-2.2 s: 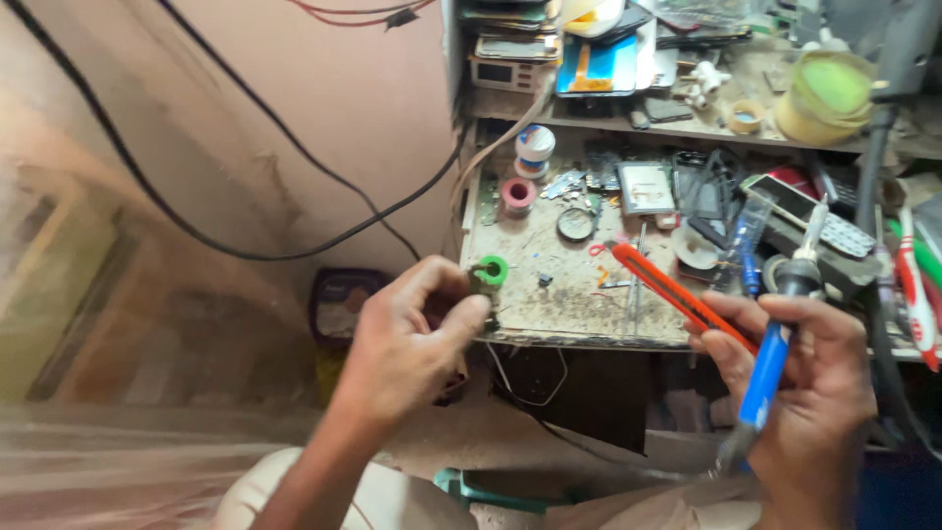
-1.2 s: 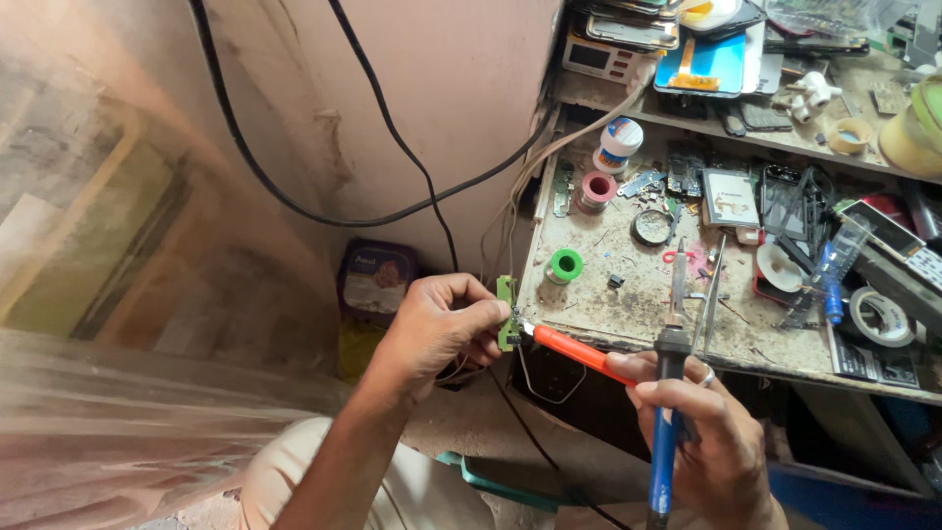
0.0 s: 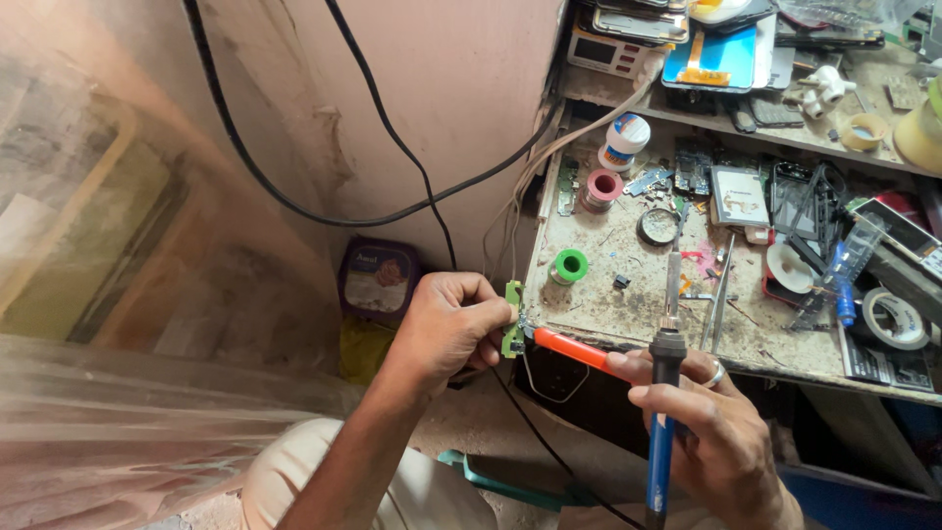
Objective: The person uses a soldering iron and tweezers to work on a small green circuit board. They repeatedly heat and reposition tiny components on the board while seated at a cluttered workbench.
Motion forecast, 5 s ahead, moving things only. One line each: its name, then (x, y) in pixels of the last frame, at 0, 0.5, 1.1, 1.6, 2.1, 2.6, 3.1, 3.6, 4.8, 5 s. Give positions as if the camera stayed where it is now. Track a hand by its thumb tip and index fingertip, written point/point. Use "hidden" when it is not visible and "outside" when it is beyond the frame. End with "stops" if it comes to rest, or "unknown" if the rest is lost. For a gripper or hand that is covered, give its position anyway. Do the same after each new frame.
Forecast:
blue-handled soldering iron: (665, 383) (836, 346) (706, 372) (675, 378) (665, 374) (693, 382) (662, 403) (650, 400) (651, 410) (652, 409)
orange utility knife: (603, 361) (783, 304) (780, 314) stops
right hand: (640, 396)/(645, 382) (783, 341)/(814, 341) (692, 370)/(713, 327) (648, 353)/(667, 332) (640, 348)/(659, 327) (673, 365)/(685, 344) (643, 388)/(641, 367) (633, 381)/(633, 363) (629, 395)/(636, 375) (630, 394)/(635, 374)

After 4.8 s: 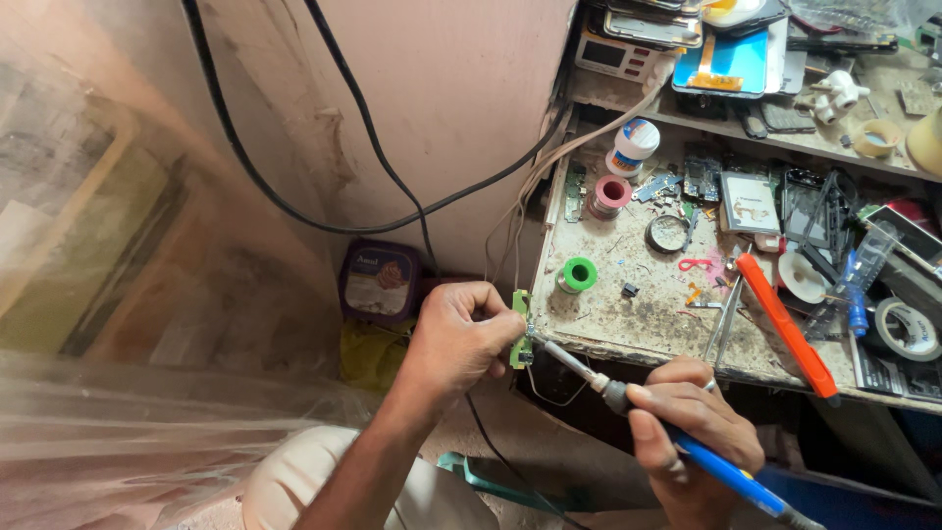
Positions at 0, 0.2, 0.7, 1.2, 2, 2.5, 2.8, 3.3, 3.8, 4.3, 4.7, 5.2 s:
blue-handled soldering iron: (659, 424) (659, 423) (658, 422) (660, 421) (660, 421) (676, 417) (693, 412) (670, 414) (668, 415) (669, 407) stops
right hand: (636, 408)/(643, 388) (637, 407)/(642, 387) (635, 405)/(641, 385) (637, 403)/(640, 380) (640, 401)/(642, 381) (658, 396)/(657, 379) (678, 391)/(675, 374) (653, 398)/(652, 375) (648, 397)/(649, 374) (648, 389)/(648, 366) (642, 386)/(641, 364) (639, 389)/(641, 365)

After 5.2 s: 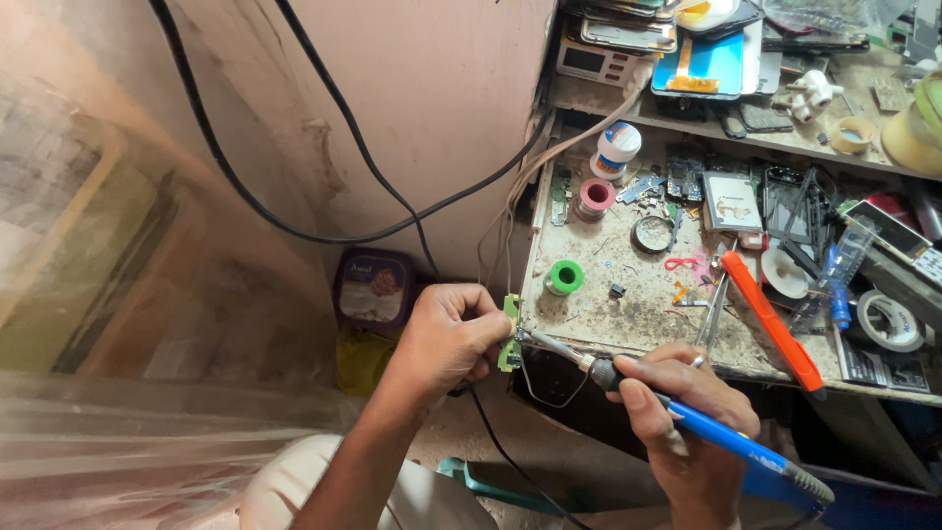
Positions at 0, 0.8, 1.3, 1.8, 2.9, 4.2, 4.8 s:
small green circuit board: (512, 333) (512, 330) (520, 324) (612, 371) (614, 293) stops
blue-handled soldering iron: (649, 397) (665, 394) (756, 421) (686, 461) (761, 369) (716, 270) (789, 358)
left hand: (506, 322)/(494, 336) (506, 320)/(496, 332) (515, 318)/(506, 330) (598, 354)/(587, 367) (609, 325)/(590, 329) (616, 334)/(603, 316) (602, 321)/(591, 301)
right hand: (625, 384)/(628, 360) (647, 379)/(642, 357) (735, 417)/(727, 369) (634, 441)/(663, 440) (694, 353)/(744, 346) (667, 288)/(703, 259) (777, 365)/(770, 326)

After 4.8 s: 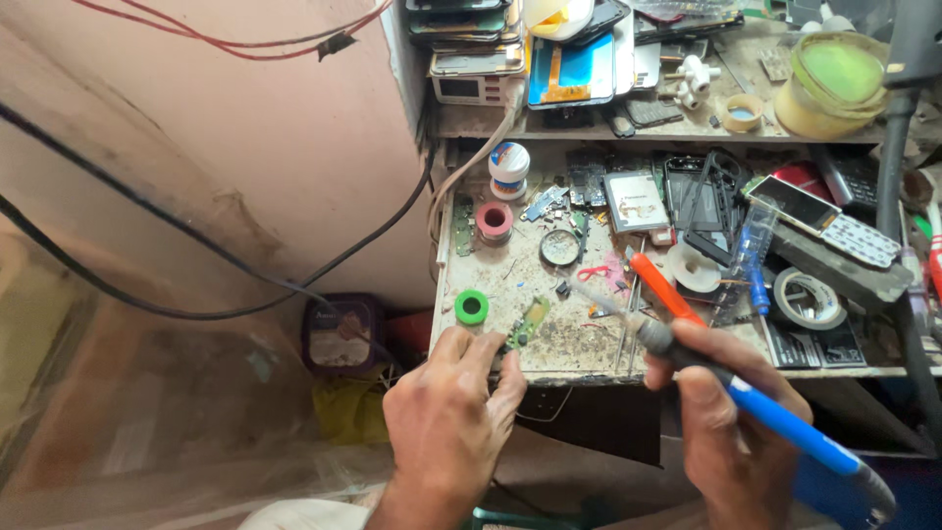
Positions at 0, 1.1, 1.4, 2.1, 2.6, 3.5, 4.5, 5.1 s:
blue-handled soldering iron: (706, 368) (671, 402) (668, 400) (645, 391) (741, 372) (822, 378) (802, 449) (720, 496)
orange utility knife: (680, 306) (680, 306) (680, 306) (680, 306) (681, 323) (724, 327) (698, 411) (621, 441)
left hand: (515, 356)/(501, 338) (521, 351)/(502, 343) (521, 351)/(502, 343) (520, 354)/(502, 343) (519, 362)/(497, 351) (523, 338)/(506, 312) (519, 393)/(505, 380) (639, 503)/(651, 470)
right hand: (693, 378)/(688, 333) (645, 385)/(651, 361) (641, 386)/(648, 362) (615, 377)/(622, 353) (709, 365)/(712, 341) (771, 374)/(794, 351) (764, 451)/(792, 427) (681, 491)/(717, 474)

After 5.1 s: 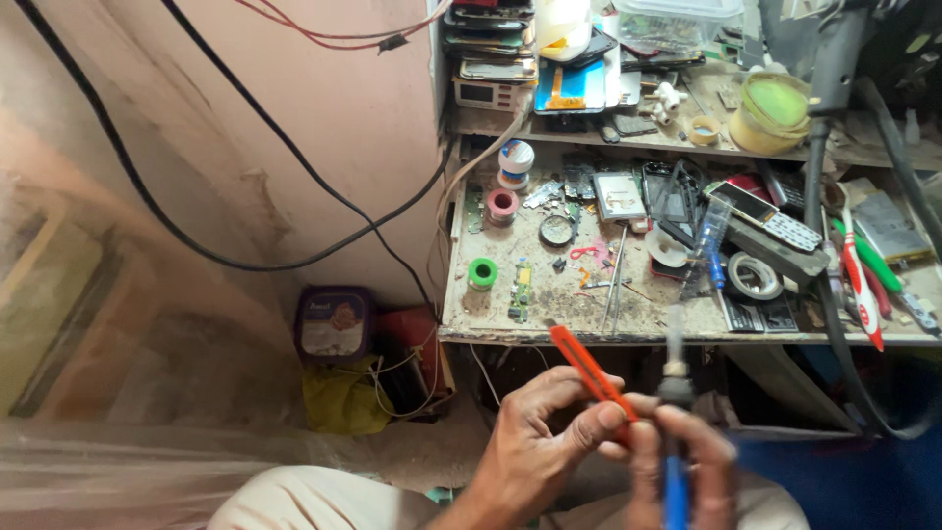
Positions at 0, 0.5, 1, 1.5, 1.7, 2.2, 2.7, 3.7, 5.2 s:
small green circuit board: (521, 290) (521, 290) (521, 290) (521, 290) (521, 290) (521, 290) (521, 290) (521, 290) (544, 380)
blue-handled soldering iron: (676, 427) (659, 304) (629, 291) (665, 282) (661, 299) (664, 303) (670, 298) (798, 307) (699, 368)
orange utility knife: (598, 383) (529, 362) (519, 359) (516, 351) (515, 350) (517, 351) (516, 352) (598, 321) (598, 321)
metal tweezers: (614, 281) (614, 281) (601, 287) (600, 282) (596, 305) (599, 308) (601, 301) (691, 303) (604, 396)
left hand: (612, 415)/(622, 398) (533, 373)/(550, 371) (515, 363)/(537, 370) (518, 361)/(538, 356) (517, 359)/(536, 354) (516, 363)/(537, 351) (517, 364)/(537, 353) (539, 312)/(530, 300) (512, 376)/(517, 368)
right hand: (645, 426)/(674, 409) (659, 323)/(622, 306) (640, 307)/(600, 295) (623, 316)/(619, 286) (621, 332)/(627, 310) (623, 333)/(628, 316) (626, 326)/(630, 309) (714, 335)/(767, 309) (632, 409)/(660, 396)

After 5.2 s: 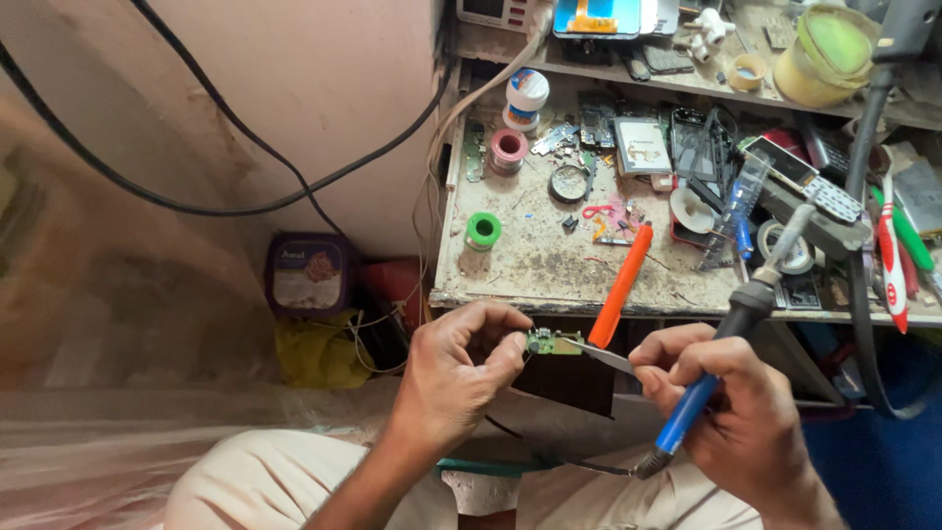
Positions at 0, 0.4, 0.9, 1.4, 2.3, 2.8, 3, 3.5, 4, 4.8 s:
small green circuit board: (553, 343) (525, 315) (532, 314) (531, 315) (530, 318) (530, 317) (523, 303) (521, 287) (518, 288) (555, 226)
blue-handled soldering iron: (727, 339) (681, 284) (673, 277) (667, 276) (674, 283) (674, 283) (724, 271) (768, 292) (722, 305) (797, 294)
metal tweezers: (621, 364) (588, 324) (589, 321) (583, 321) (585, 321) (587, 322) (611, 310) (650, 299) (619, 312) (697, 266)
left hand: (519, 337)/(525, 329) (500, 313)/(507, 302) (501, 312)/(512, 303) (501, 313)/(512, 305) (502, 315)/(512, 306) (502, 315)/(510, 307) (494, 310)/(499, 303) (514, 321)/(500, 314) (513, 320)/(498, 316) (565, 265)/(536, 253)
right hand: (648, 377)/(681, 366) (617, 334)/(646, 318) (612, 331)/(642, 314) (609, 331)/(632, 317) (615, 334)/(635, 320) (615, 332)/(636, 318) (651, 325)/(682, 306) (670, 329)/(718, 306) (639, 335)/(679, 318) (706, 298)/(745, 283)

